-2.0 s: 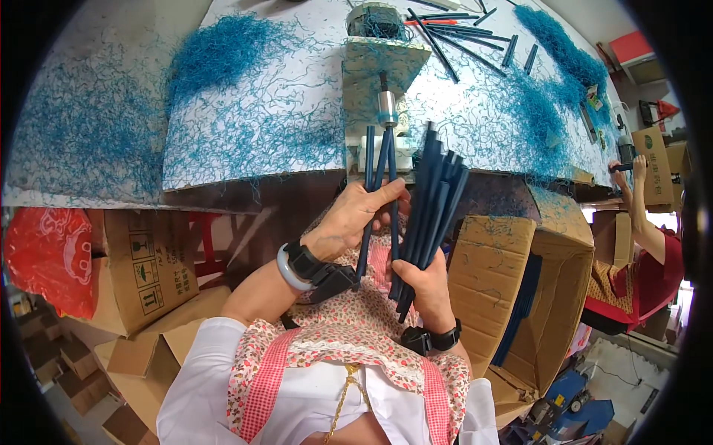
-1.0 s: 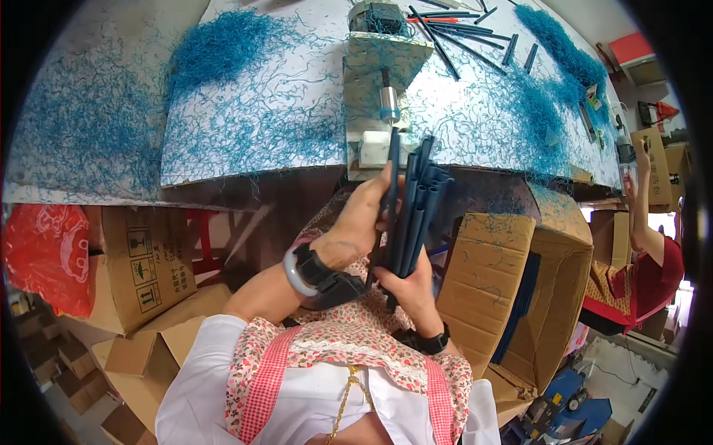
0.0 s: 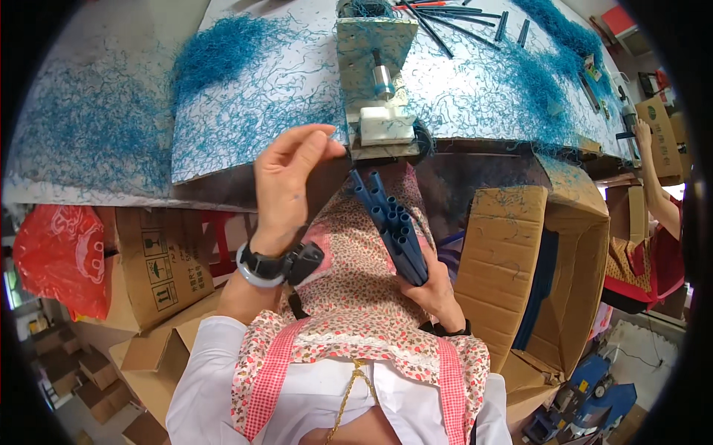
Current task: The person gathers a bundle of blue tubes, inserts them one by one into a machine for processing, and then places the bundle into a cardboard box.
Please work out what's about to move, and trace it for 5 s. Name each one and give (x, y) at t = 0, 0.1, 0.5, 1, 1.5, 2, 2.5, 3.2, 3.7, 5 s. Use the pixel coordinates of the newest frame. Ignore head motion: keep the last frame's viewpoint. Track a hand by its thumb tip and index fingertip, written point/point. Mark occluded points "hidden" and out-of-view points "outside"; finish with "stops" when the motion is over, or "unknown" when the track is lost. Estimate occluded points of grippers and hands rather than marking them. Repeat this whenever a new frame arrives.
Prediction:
bundle of dark blue tubes: (397, 231) (394, 230) (390, 233) (390, 234) (389, 238) (391, 204) (350, 190) (351, 206) (356, 205) (174, 293)
left hand: (336, 153)/(345, 145) (336, 166)/(340, 149) (346, 198)/(343, 191) (369, 206)/(377, 194) (372, 219)/(374, 213) (348, 184)/(338, 146) (369, 218)/(356, 191) (368, 233)/(361, 207) (375, 235)/(371, 206) (220, 316)/(211, 289)
right hand: (403, 273)/(410, 245) (400, 274)/(406, 245) (396, 277)/(401, 249) (396, 276)/(400, 248) (394, 280)/(399, 250) (387, 257)/(394, 223) (385, 229)/(383, 208) (390, 210)/(383, 198) (386, 203)/(382, 201) (360, 154)/(327, 130)

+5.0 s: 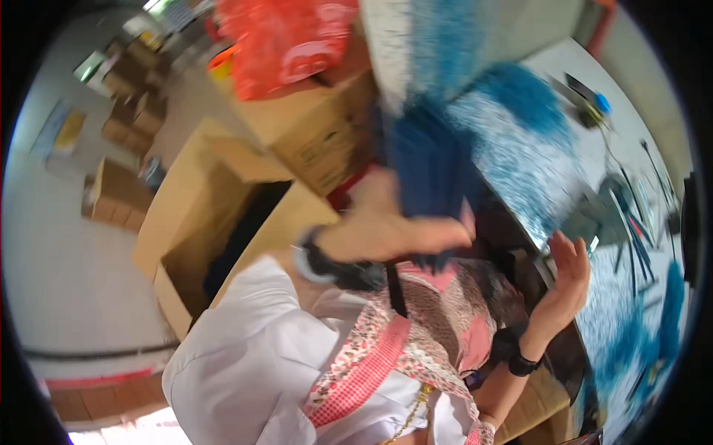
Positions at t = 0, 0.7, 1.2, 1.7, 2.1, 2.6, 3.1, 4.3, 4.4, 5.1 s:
bundle of dark blue tubes: (430, 184) (211, 270) (216, 304) (219, 294) hidden hidden hidden hidden hidden hidden
left hand: (448, 240)/(456, 219) (219, 275)/(217, 275) (220, 300)/(213, 296) (231, 292)/(219, 287) (241, 250)/(226, 267) (299, 216)/(295, 195) (286, 252)/(292, 233) (431, 277)/(439, 272) (431, 276)/(441, 272) (451, 304)/(461, 301)
right hand: (572, 264)/(569, 234) (450, 241)/(449, 231) (437, 247)/(437, 240) (429, 255)/(428, 245) (437, 263)/(438, 254) (439, 270)/(440, 261) (440, 276)/(443, 267) outside outside (421, 426)/(423, 432)

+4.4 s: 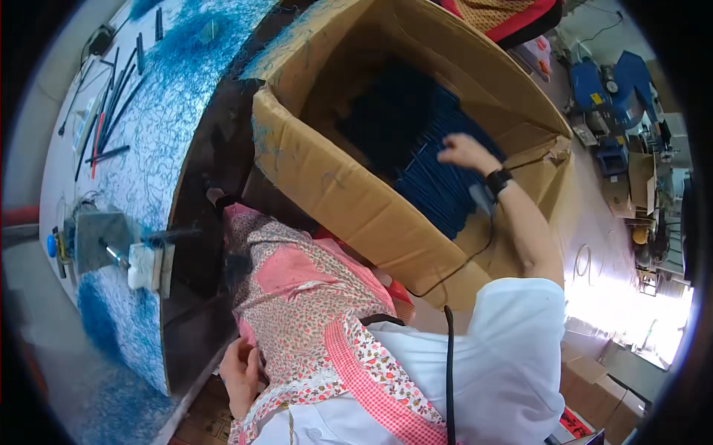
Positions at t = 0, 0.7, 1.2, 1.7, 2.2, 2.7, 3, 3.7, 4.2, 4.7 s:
bundle of dark blue tubes: hidden hidden (417, 62) (193, 321) (194, 317) (197, 326) (191, 324) (184, 320) (194, 314) (192, 313)
left hand: (253, 351)/(245, 342) (255, 344)/(247, 333) outside/(102, 401) (175, 309)/(177, 293) (173, 305)/(173, 293) (186, 315)/(191, 298) (186, 312)/(186, 300) (177, 305)/(175, 297) (186, 300)/(185, 292) (185, 304)/(187, 295)
right hand: (442, 158)/(446, 143) (431, 197)/(439, 185) (387, 94)/(385, 59) (207, 325)/(201, 316) (202, 306)/(201, 301) (173, 281)/(181, 290) (179, 289)/(187, 298) (171, 281)/(181, 290) (187, 288)/(188, 284) (188, 285)/(189, 283)

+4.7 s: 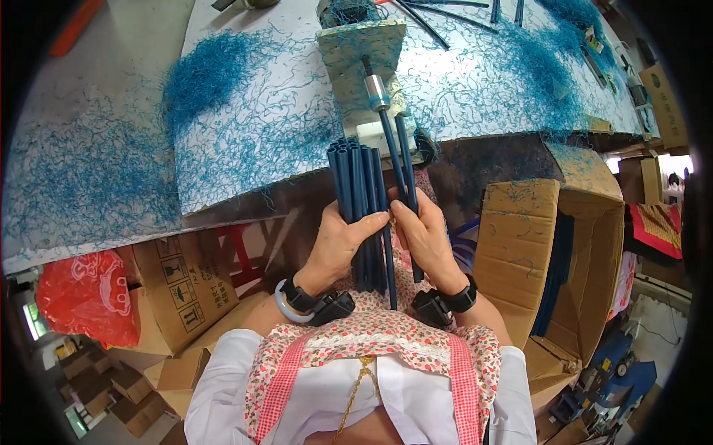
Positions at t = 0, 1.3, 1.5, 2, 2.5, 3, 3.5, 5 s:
bundle of dark blue tubes: (365, 218) (373, 197) (378, 210) (372, 217) (389, 209) (375, 224) (402, 209) (406, 203)
left hand: (385, 213)/(383, 204) (388, 188)/(385, 176) (393, 195)/(394, 185) (384, 213)/(386, 208) (399, 195)/(400, 190) (380, 222)/(382, 215) (402, 195)/(403, 189) (402, 182)/(402, 178)
right hand: (396, 200)/(389, 196) (393, 228)/(393, 210) (403, 230)/(404, 205) (402, 222)/(400, 198) (405, 225)/(406, 201) (403, 223)/(403, 200) (406, 241)/(408, 223) (404, 232)/(401, 210)

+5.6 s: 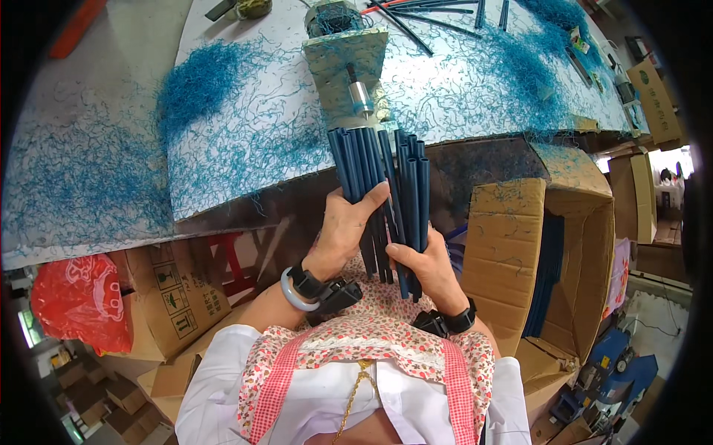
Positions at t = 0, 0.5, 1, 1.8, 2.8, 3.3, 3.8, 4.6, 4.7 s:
bundle of dark blue tubes: (390, 208) (397, 207) (390, 206) (393, 200) (405, 208) (404, 210) (395, 207) (409, 216) (412, 216)
left hand: (385, 181)/(384, 184) (392, 178)/(393, 184) (387, 173)/(390, 182) (387, 172)/(387, 181) (393, 185)/(395, 192) (386, 174)/(394, 184) (391, 171)/(402, 182) (391, 181)/(403, 193) (393, 186)/(399, 200)
right hand: (391, 245)/(391, 236) (397, 241)/(399, 237) (392, 248)/(392, 225) (392, 238)/(391, 217) (399, 246)/(399, 242) (393, 255)/(394, 232) (388, 257)/(389, 229) (395, 266)/(401, 234) (399, 264)/(404, 236)

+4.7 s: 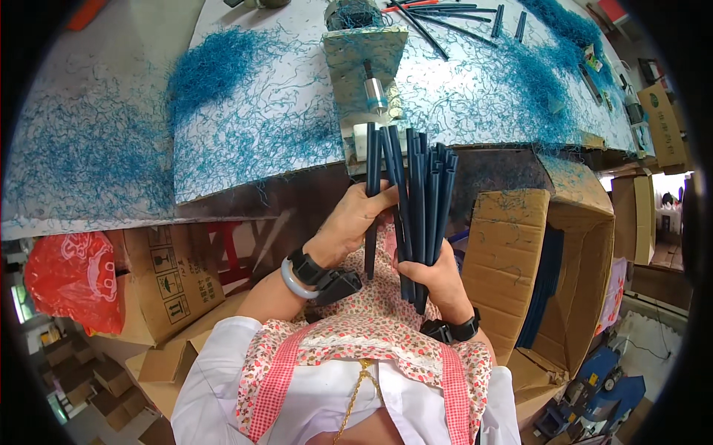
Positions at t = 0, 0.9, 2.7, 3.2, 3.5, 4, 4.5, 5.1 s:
bundle of dark blue tubes: (417, 216) (418, 201) (385, 228) (386, 263) (413, 274) (380, 218) (353, 248) (343, 226)
left hand: (401, 185)/(406, 199) (393, 164)/(400, 183) (341, 153)/(358, 142) (367, 294)/(377, 278) (402, 308)/(411, 280) (399, 180)/(404, 163) (362, 227)/(367, 200) (352, 203)/(358, 195)
right hand: (401, 263)/(407, 235) (394, 247)/(399, 221) (405, 274)/(409, 247) (384, 259)/(388, 250) (442, 229)/(461, 197) (394, 230)/(388, 218) (400, 218)/(384, 215) (406, 190)/(393, 195)

